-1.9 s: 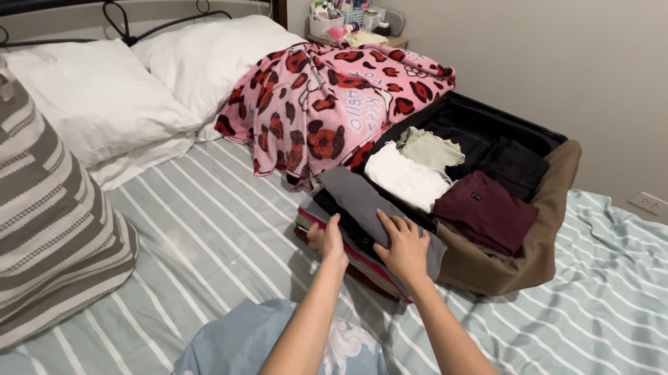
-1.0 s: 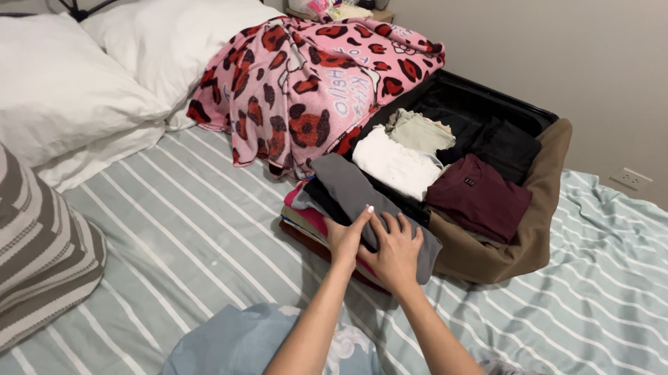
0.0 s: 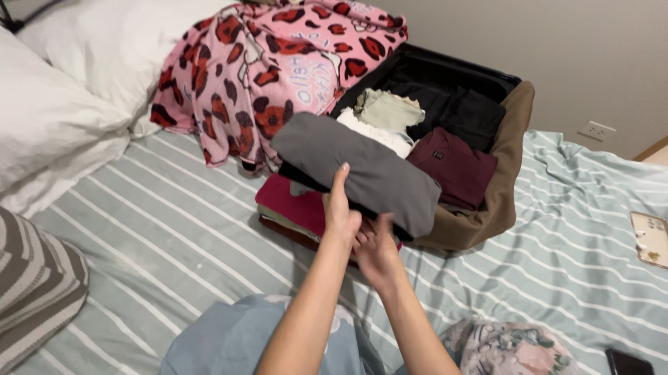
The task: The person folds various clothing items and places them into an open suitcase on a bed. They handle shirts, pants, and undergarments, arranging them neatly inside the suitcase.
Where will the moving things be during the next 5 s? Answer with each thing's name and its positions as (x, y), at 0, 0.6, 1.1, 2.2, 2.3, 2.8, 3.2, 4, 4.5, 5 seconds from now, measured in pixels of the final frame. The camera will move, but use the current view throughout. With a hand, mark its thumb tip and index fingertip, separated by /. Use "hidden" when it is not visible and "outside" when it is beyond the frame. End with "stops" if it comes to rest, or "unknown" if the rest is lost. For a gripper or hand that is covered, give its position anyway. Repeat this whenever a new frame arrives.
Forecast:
gray and black bra tops: (358, 170) (375, 180) (431, 174) (423, 75) (421, 77) (415, 88) (417, 91) (425, 84) stops
left hand: (345, 166)/(346, 163) (300, 180)/(307, 173) (371, 171)/(378, 179) (390, 80)/(385, 77) (391, 78)/(383, 76) (382, 87)/(377, 76) (395, 81)/(390, 78) (415, 104)/(405, 108) (414, 107)/(405, 110) (389, 83)/(397, 83)
right hand: (382, 209)/(357, 210) (408, 197)/(410, 186) (471, 174)/(471, 165) (445, 72)/(441, 77) (440, 76)/(440, 79) (431, 93)/(427, 97) (428, 106)/(418, 114) (418, 105)/(420, 109) (431, 112)/(435, 108) (426, 111)/(433, 98)

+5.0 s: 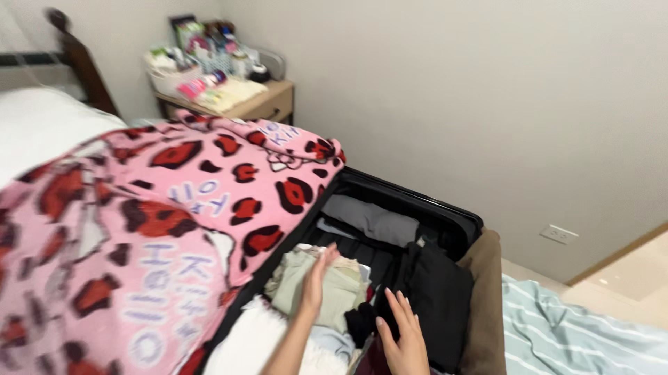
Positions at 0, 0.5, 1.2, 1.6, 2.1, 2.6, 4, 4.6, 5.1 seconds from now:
left hand: (319, 256)/(333, 246) outside outside outside outside outside outside outside outside
right hand: (379, 316)/(388, 287) outside outside outside outside outside outside outside outside

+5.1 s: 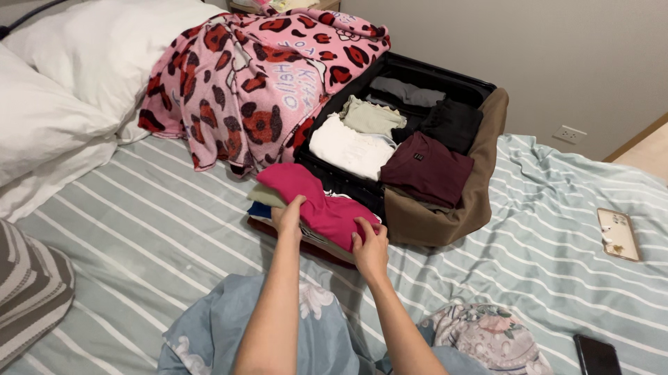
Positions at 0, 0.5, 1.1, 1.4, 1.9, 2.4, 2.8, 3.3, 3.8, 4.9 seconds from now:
hot pink and olive bra tops: (317, 207) (341, 193) (347, 196) (351, 168) (394, 98) (407, 90) (393, 102) (393, 102) (389, 108) (393, 104)
left hand: (303, 197)/(286, 194) (340, 182)/(306, 167) (318, 179)/(309, 168) (305, 152)/(308, 147) (368, 83)/(368, 89) (379, 88)/(383, 94) (367, 97)/(363, 103) (366, 98)/(365, 98) (401, 118)/(394, 114) (381, 132)/(373, 118)
right hand: (355, 235)/(357, 220) (385, 239)/(371, 257) (398, 221)/(385, 218) (405, 186)/(397, 183) (435, 106)/(425, 112) (431, 87)/(439, 93) (413, 102)/(415, 112) (416, 114)/(410, 117) (415, 123)/(405, 129) (404, 144)/(416, 133)

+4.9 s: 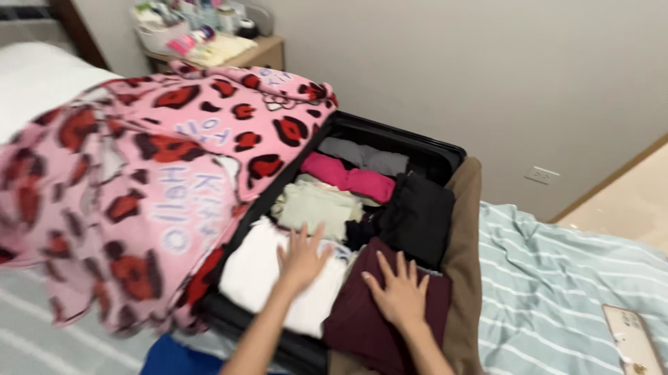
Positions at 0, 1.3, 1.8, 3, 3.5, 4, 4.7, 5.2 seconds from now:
blue and white bra tops: (183, 359) outside outside outside (353, 357) (349, 348) (373, 220) (364, 167)
left hand: (332, 250)/(320, 224) outside outside outside outside/(305, 358) (280, 347)/(287, 329) (323, 207)/(332, 202) (332, 160)/(337, 157)
right hand: (366, 276)/(382, 251) outside outside outside outside (405, 371)/(407, 352) (418, 231)/(416, 224) (398, 167)/(396, 167)

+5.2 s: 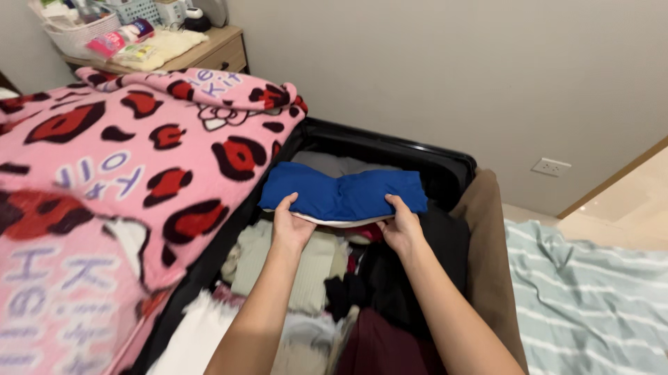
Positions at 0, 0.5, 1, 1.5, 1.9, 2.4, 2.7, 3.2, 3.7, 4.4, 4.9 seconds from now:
blue and white bra tops: (343, 195) (350, 179) (351, 179) (347, 173) (354, 168) (355, 176) stops
left hand: (296, 193)/(305, 185) (303, 172)/(297, 167) (335, 175)/(331, 148) (318, 232)/(299, 202) (299, 219)/(280, 192) (299, 221)/(278, 197) (301, 223)/(278, 194) (308, 238)/(285, 210) outside outside outside
right hand: (388, 196)/(386, 194) (391, 196)/(393, 197) (392, 196)/(394, 194) (381, 193)/(412, 176) (368, 185)/(371, 165) (290, 169)/(294, 155) (297, 172)/(293, 153) (335, 290)/(337, 251) outside outside outside

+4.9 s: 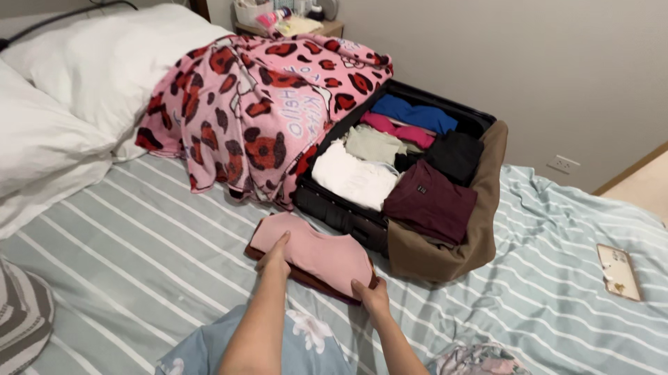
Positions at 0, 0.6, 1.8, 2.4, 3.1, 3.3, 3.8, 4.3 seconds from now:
light pink and brown bra tops: (313, 256) (320, 253) (321, 255) (327, 251) (350, 232) (357, 239) (379, 223) (416, 146)
left hand: (288, 234)/(260, 273) (299, 234)/(287, 242) (301, 236)/(277, 234) (308, 232)/(295, 226) (348, 228)/(334, 214) (335, 230)/(318, 217) (333, 223)/(331, 215) (380, 149)/(377, 145)
right hand: (354, 280)/(376, 277) (358, 280)/(362, 286) (355, 284)/(355, 290) (357, 284)/(357, 293) (392, 265)/(369, 259) (398, 260)/(387, 255) (415, 244)/(422, 237) (444, 165)/(447, 162)

